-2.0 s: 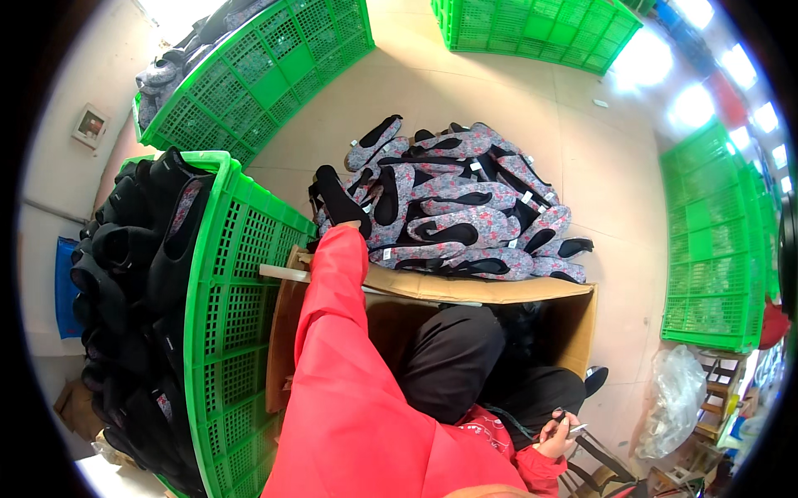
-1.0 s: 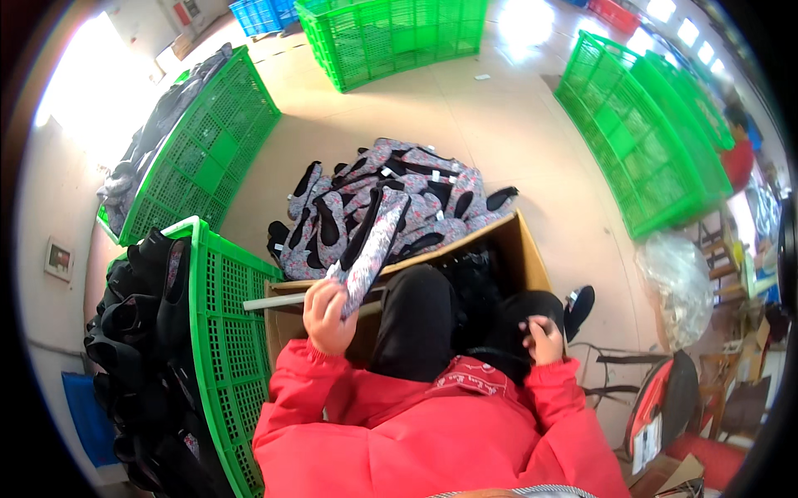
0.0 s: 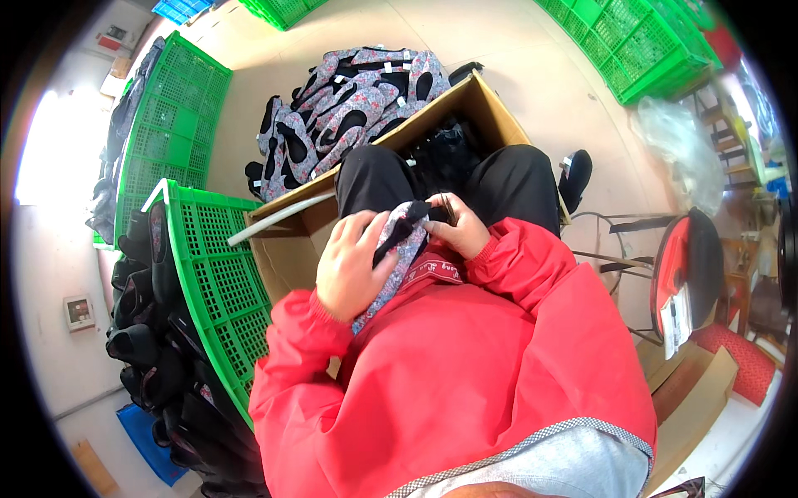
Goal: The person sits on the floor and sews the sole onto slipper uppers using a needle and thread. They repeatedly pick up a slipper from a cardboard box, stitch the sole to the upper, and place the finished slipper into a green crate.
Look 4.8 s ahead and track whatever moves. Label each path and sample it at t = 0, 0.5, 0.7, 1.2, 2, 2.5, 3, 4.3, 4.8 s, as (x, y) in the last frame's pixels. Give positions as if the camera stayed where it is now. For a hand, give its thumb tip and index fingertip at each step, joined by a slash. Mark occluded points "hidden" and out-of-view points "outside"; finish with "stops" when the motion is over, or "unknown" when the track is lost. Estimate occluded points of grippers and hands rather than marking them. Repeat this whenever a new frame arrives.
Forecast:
floral slipper with black sole: (388, 264) (370, 272) (303, 274) (416, 291) (357, 260) (390, 251) (390, 243) (380, 258) (379, 259)
small metal thread snips: (449, 210) hidden hidden hidden (475, 235) (449, 189) (446, 171) (440, 213) (431, 216)
left hand: (389, 256)/(384, 218) (352, 253)/(353, 239) (327, 262)/(338, 254) (421, 283)/(440, 273) (349, 235)/(347, 218) (384, 234)/(377, 208) (385, 237)/(385, 207) (414, 190)/(410, 198) (415, 189)/(416, 195)
right hand: (428, 221)/(429, 205) (459, 271)/(454, 238) (458, 272)/(453, 250) (513, 280)/(493, 258) (464, 255)/(460, 236) (429, 202)/(422, 196) (420, 178)/(421, 185) (454, 203)/(437, 217) (434, 209)/(430, 222)

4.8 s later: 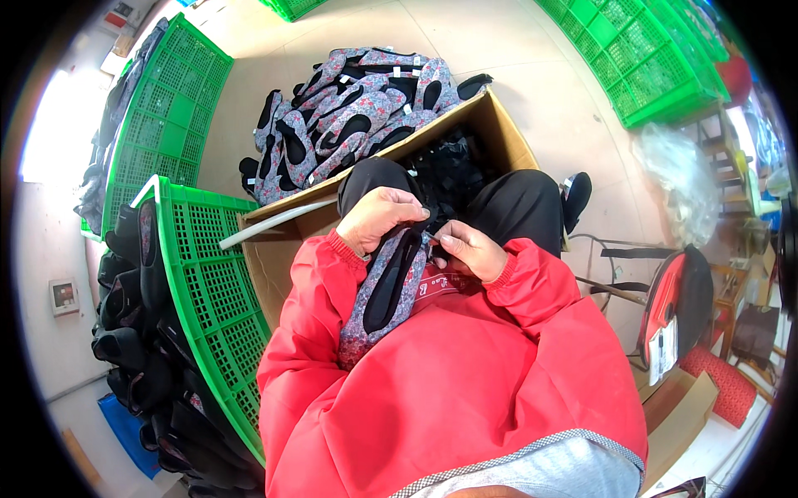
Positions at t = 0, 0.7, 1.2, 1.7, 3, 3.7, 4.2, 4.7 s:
floral slipper with black sole: (387, 289) (387, 286) (388, 287) (389, 285) (408, 286) stops
small metal thread snips: (438, 242) (431, 231) (429, 230) (430, 228) (481, 213) (473, 236) (493, 223) (482, 226)
left hand: (424, 213)/(424, 220) (428, 213)/(428, 221) (430, 213)/(428, 221) (432, 213)/(429, 221) (445, 226)/(443, 176) (447, 243)/(452, 200) (466, 232)/(465, 182) (473, 227)/(470, 172)
right hand: (442, 235)/(436, 247) (435, 227)/(429, 239) (435, 227)/(431, 239) (436, 227)/(432, 237) (476, 220)/(478, 186) (451, 263)/(461, 193) (482, 248)/(469, 175) (473, 239)/(467, 173)

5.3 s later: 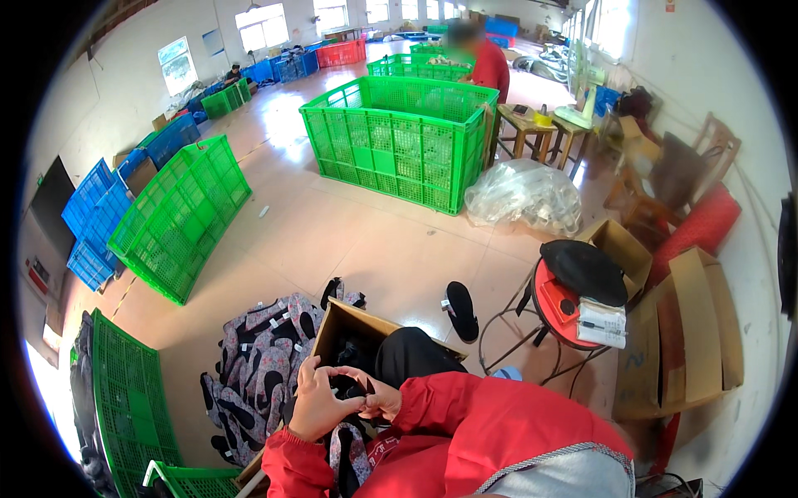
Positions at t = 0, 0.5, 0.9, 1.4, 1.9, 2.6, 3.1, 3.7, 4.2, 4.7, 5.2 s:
floral slipper with black sole: (348, 457) (348, 457) (348, 457) (348, 457) (348, 457) (348, 457) (339, 473) (347, 463) (348, 461) (344, 455) (341, 454)
small metal thread snips: (370, 391) (365, 388) (366, 386) (367, 386) (364, 391) (364, 397) (351, 428) (356, 437) (354, 440) (361, 398) (353, 417)
left hand: (360, 401)/(334, 375) (360, 398)/(330, 365) (357, 399)/(331, 368) (355, 400)/(328, 367) (345, 405)/(323, 376) (296, 395)/(286, 379) (324, 456)/(319, 439) (330, 450)/(328, 434) (331, 447)/(329, 433) (334, 445)/(311, 431) (337, 454)/(331, 456)
right hand: (362, 404)/(336, 371) (359, 403)/(329, 369) (364, 405)/(334, 366) (360, 406)/(334, 368) (358, 393)/(340, 365) (357, 404)/(346, 374) (350, 435)/(340, 421) (354, 443)/(348, 433) (352, 447)/(349, 436) (361, 398)/(360, 398) (358, 427)/(342, 413)

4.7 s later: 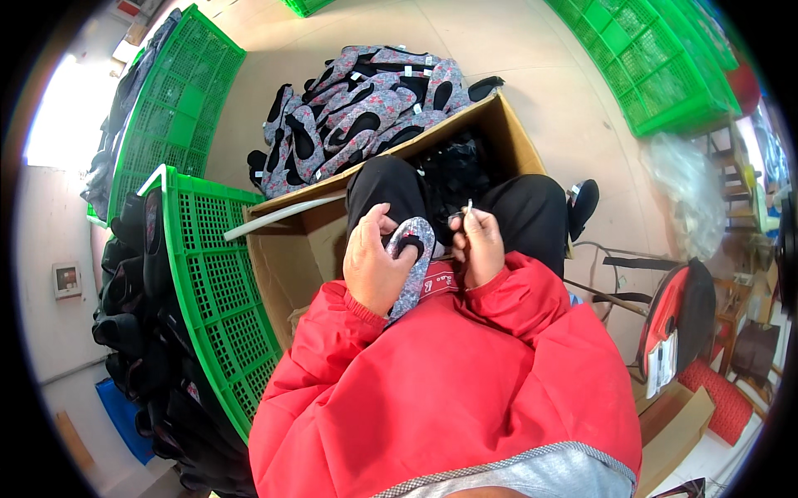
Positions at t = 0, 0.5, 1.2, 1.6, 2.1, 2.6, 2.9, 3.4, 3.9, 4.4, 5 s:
floral slipper with black sole: (411, 268) (411, 266) (407, 265) (409, 257) (405, 289) (403, 306) (402, 279) (410, 289) (413, 291) (400, 285) (394, 278)
small metal thread snips: (469, 213) (454, 231) (420, 199) (434, 204) (440, 228) (435, 248) (434, 246) (433, 244) (451, 246) (441, 248) (438, 223)
left hand: (402, 243)/(392, 211) (400, 259)/(395, 258) (405, 224)/(396, 211) (394, 213)/(399, 192) (392, 250)/(403, 233) (394, 271)/(423, 278) (391, 254)/(410, 236) (418, 233)/(413, 228) (422, 238)/(418, 220) (393, 230)/(390, 214) (398, 210)/(396, 206)
right hand: (470, 214)/(466, 212) (450, 246)/(443, 215) (409, 221)/(423, 187) (430, 225)/(431, 197) (439, 250)/(434, 242) (419, 273)/(416, 263) (403, 242)/(400, 235) (415, 256)/(423, 235) (435, 248)/(446, 245) (420, 253)/(437, 249) (433, 226)/(435, 215)

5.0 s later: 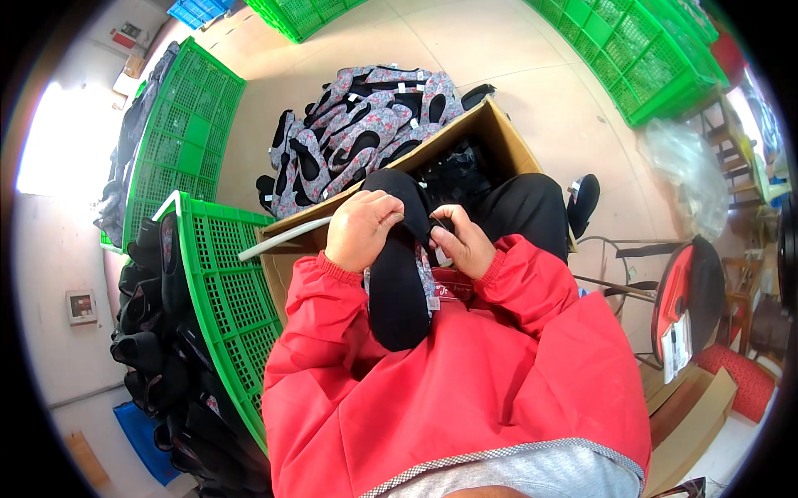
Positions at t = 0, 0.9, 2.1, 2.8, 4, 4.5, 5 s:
floral slipper with black sole: (400, 281) (400, 283) (398, 279) (405, 275) (348, 255) (355, 242) (374, 244)
left hand: (399, 217)/(397, 213) (407, 207)/(404, 204) (373, 241)/(362, 226) (389, 247)/(375, 242) (294, 243)/(309, 228) (302, 246)/(310, 239) (379, 251)/(376, 252)
right hand: (433, 230)/(435, 220) (424, 226)/(430, 216) (420, 241)/(422, 217) (427, 228)/(436, 225) (431, 243)/(425, 224) (420, 259)/(413, 231) (428, 244)/(428, 234)

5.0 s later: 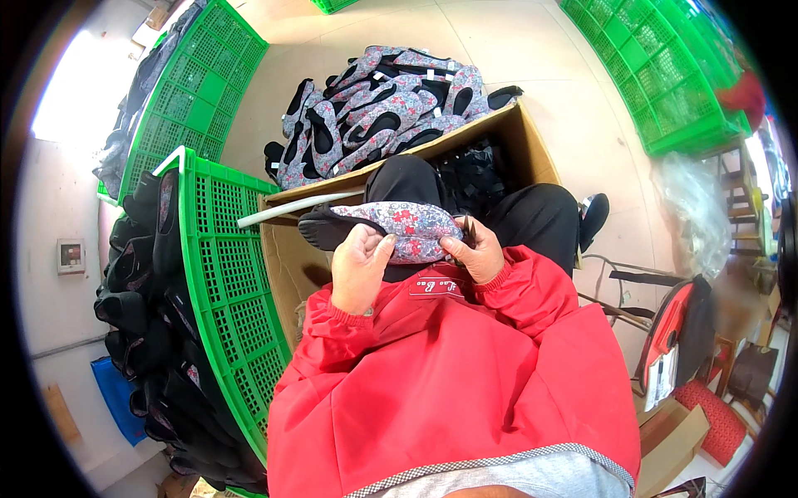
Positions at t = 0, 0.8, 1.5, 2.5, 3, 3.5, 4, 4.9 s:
floral slipper with black sole: (387, 230) (411, 253) (403, 259) (412, 263) (371, 262) stops
small metal thread snips: (466, 230) (463, 240) (459, 237) (461, 236) (451, 243) (446, 242) (448, 239) (453, 247)
left hand: (391, 238)/(388, 240) (412, 239)/(414, 234) (406, 226)/(401, 228) (413, 236)/(409, 235) (422, 238)/(418, 236) (425, 236)/(420, 234) (427, 230)/(423, 228) (424, 225)/(420, 221)
right hand: (442, 240)/(443, 228) (446, 262)/(443, 242) (447, 260)/(443, 242) (464, 248)/(450, 227) (452, 263)/(445, 244) (448, 258)/(443, 243) (449, 252)/(445, 239) (444, 258)/(446, 248)

